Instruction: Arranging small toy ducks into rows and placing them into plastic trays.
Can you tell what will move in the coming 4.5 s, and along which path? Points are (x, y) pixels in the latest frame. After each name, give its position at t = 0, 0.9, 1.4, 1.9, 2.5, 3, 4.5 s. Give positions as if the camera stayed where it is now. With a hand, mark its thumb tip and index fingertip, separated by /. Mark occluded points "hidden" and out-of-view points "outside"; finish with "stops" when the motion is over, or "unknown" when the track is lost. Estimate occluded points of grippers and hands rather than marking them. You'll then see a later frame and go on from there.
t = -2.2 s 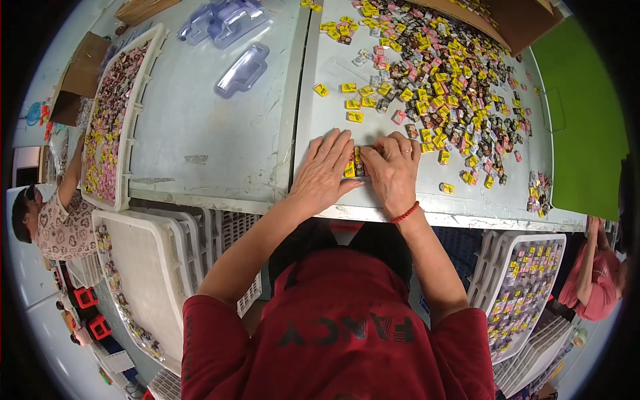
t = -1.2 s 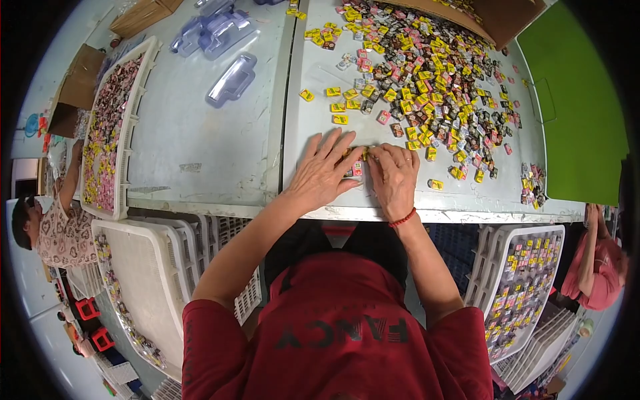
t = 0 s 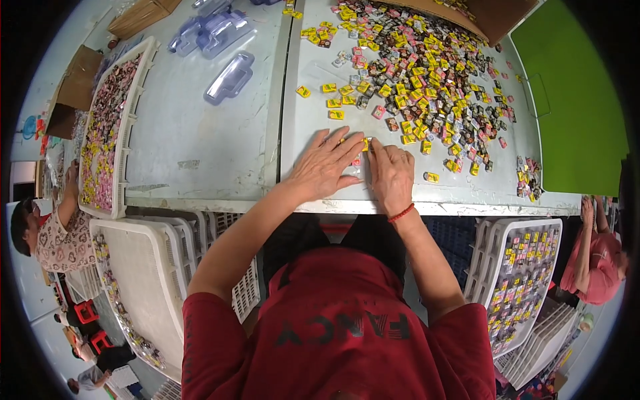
clear plastic tray of small toys: (353, 152) (295, 151) (196, 151) stops
stack of bluish plastic trays: (229, 78) (229, 78) (229, 78) (242, 70) (250, 72) (243, 72) (243, 72)
left hand: (355, 180)/(359, 142) (302, 132)/(301, 131) (212, 121)/(208, 119) (249, 85)/(251, 83) (252, 79)/(248, 81) (342, 179)/(342, 173) (357, 125)/(365, 109)
right hand: (374, 156)/(376, 140) (373, 148)/(371, 137) (376, 156)/(373, 144) (366, 156)/(363, 145) (367, 157)/(365, 146) (394, 135)/(397, 124) (395, 142)/(394, 125)

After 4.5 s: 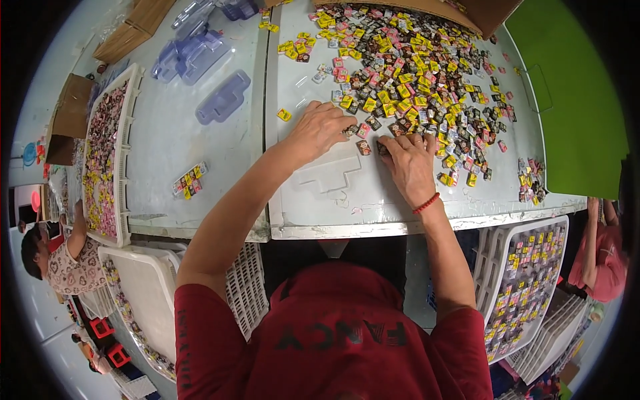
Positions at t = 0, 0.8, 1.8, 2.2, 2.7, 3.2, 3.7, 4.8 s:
small pink toy packet: (363, 130) (363, 130) (363, 130) (368, 136) (354, 126) (350, 141) (314, 169) (313, 167)
small black toy packet: (382, 148) (377, 157) (376, 161) (386, 153) (390, 148) (377, 158) hidden (316, 178)
left hand: (345, 142)/(353, 123) (347, 136)/(355, 123) (349, 135)/(356, 123) (364, 146)/(367, 131) (356, 137)/(356, 125) (350, 148)/(350, 137) (312, 174)/(311, 166) (307, 176)/(308, 167)
right hand: (386, 156)/(383, 139) (377, 162)/(381, 147) (376, 166)/(379, 150) (385, 160)/(388, 144) (390, 153)/(392, 138) (379, 163)/(378, 142) (372, 154)/(370, 135) (326, 179)/(322, 167)

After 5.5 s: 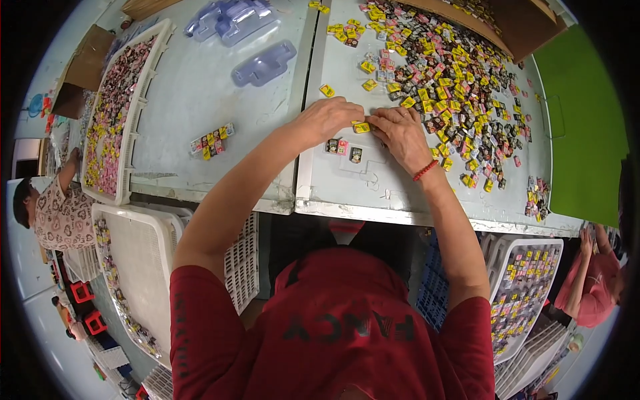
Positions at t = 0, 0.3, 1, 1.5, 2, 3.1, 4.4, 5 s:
small yellow toy packet: hidden (350, 121) (367, 156) (361, 151) (362, 155) (357, 152) stops
small yellow toy packet: (361, 128) (361, 128) (361, 128) (361, 128) (361, 128) (361, 124) (343, 127) (343, 128)
left hand: (347, 127)/(359, 116) (347, 129)/(352, 116) (361, 165)/(364, 154) (356, 166)/(360, 157) (357, 170)/(362, 157) (362, 132)/(359, 121) (350, 163)/(349, 135) (342, 157)/(346, 145)
right hand: (375, 130)/(370, 120) (375, 129)/(373, 119) (381, 158)/(380, 148) (382, 160)/(382, 149) (377, 166)/(380, 156) (389, 136)/(396, 129) (369, 151)/(375, 147) (371, 149)/(372, 140)

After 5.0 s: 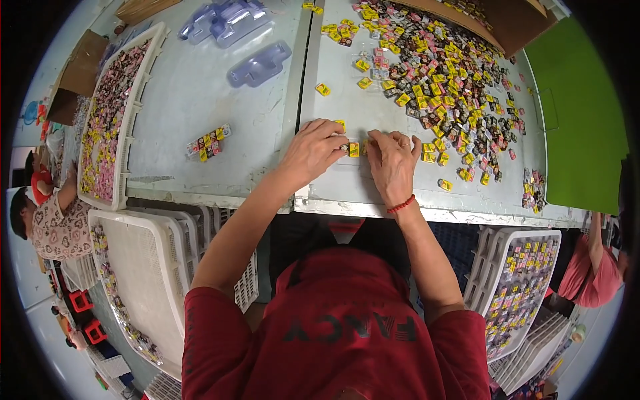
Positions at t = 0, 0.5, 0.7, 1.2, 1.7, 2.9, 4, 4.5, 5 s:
clear plastic tray: (349, 154) (349, 154) (349, 154) (349, 154) (349, 154) (368, 150) stops
small brown toy packet: hidden hidden (395, 139) (394, 135) (401, 138) (381, 146) hidden hidden hidden
small yellow toy packet: (340, 125) (340, 125) (340, 124) (331, 122) (322, 120) (369, 144) (364, 143) hidden hidden
left hand: (341, 155)/(344, 143) (338, 139)/(339, 129) (341, 125)/(341, 116) (335, 124)/(331, 115) (322, 126)/(321, 114) (361, 146)/(363, 139) (360, 149)/(364, 136) (423, 136)/(432, 125) (405, 144)/(414, 130)
right hand: (369, 146)/(370, 138) (381, 143)/(380, 137) (416, 140)/(417, 134) (394, 135)/(398, 127) (400, 140)/(406, 128) (384, 150)/(384, 145) (362, 172)/(374, 143) (442, 151)/(451, 135) (439, 153)/(442, 142)

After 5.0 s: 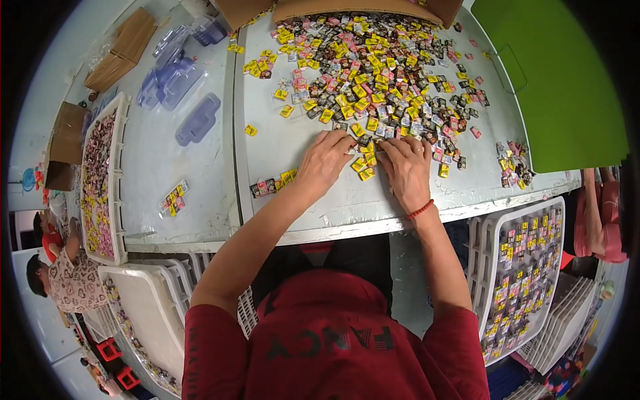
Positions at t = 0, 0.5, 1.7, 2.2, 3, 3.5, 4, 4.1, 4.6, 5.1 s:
left hand: (346, 157)/(351, 141) (350, 161)/(350, 143) (357, 182)/(369, 167) (373, 192)/(381, 179) (362, 189)/(366, 171) (364, 189)/(371, 172) (376, 192)/(384, 177) (375, 193)/(383, 179) (379, 193)/(383, 183) (364, 203)/(365, 195)
right hand: (383, 157)/(384, 144) (389, 153)/(387, 139) (411, 170)/(411, 161) (402, 166)/(396, 152) (403, 166)/(404, 155) (399, 176)/(396, 158) (396, 172)/(394, 155) (393, 172)/(392, 157) (391, 170)/(387, 162) (389, 169)/(385, 158)

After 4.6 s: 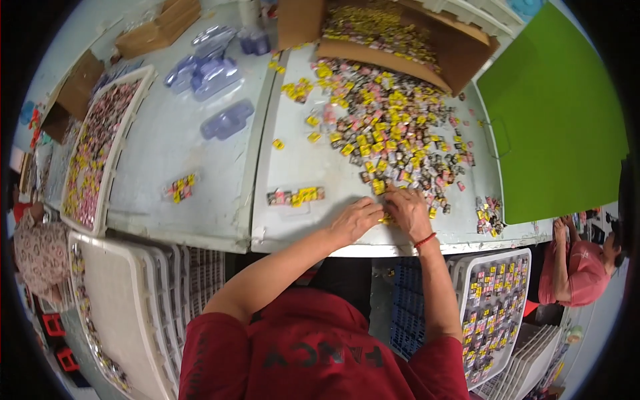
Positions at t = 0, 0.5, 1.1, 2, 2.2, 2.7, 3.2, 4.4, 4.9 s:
clear plastic tray: (296, 198) (296, 198) (296, 198) (300, 191) (301, 189) (299, 193) (227, 180) (170, 180) (170, 180)
stack of bluish plastic trays: (227, 120) (227, 120) (227, 120) (227, 120) (227, 120) (227, 120) (227, 120) (238, 113) (236, 113)
left hand: (377, 224)/(382, 215) (367, 227)/(369, 221) (302, 215)/(303, 206) (307, 220)/(304, 197) (311, 231)/(304, 195) (292, 183)/(291, 178) (228, 166)/(227, 165) (240, 126)/(241, 124) (241, 119)/(234, 123)
right hand: (389, 205)/(388, 197) (390, 204)/(390, 194) (314, 212)/(311, 202) (317, 216)/(313, 201) (321, 216)/(316, 202) (333, 186)/(338, 173) (266, 171)/(267, 169) (285, 221)/(285, 211) (281, 197)/(281, 183)

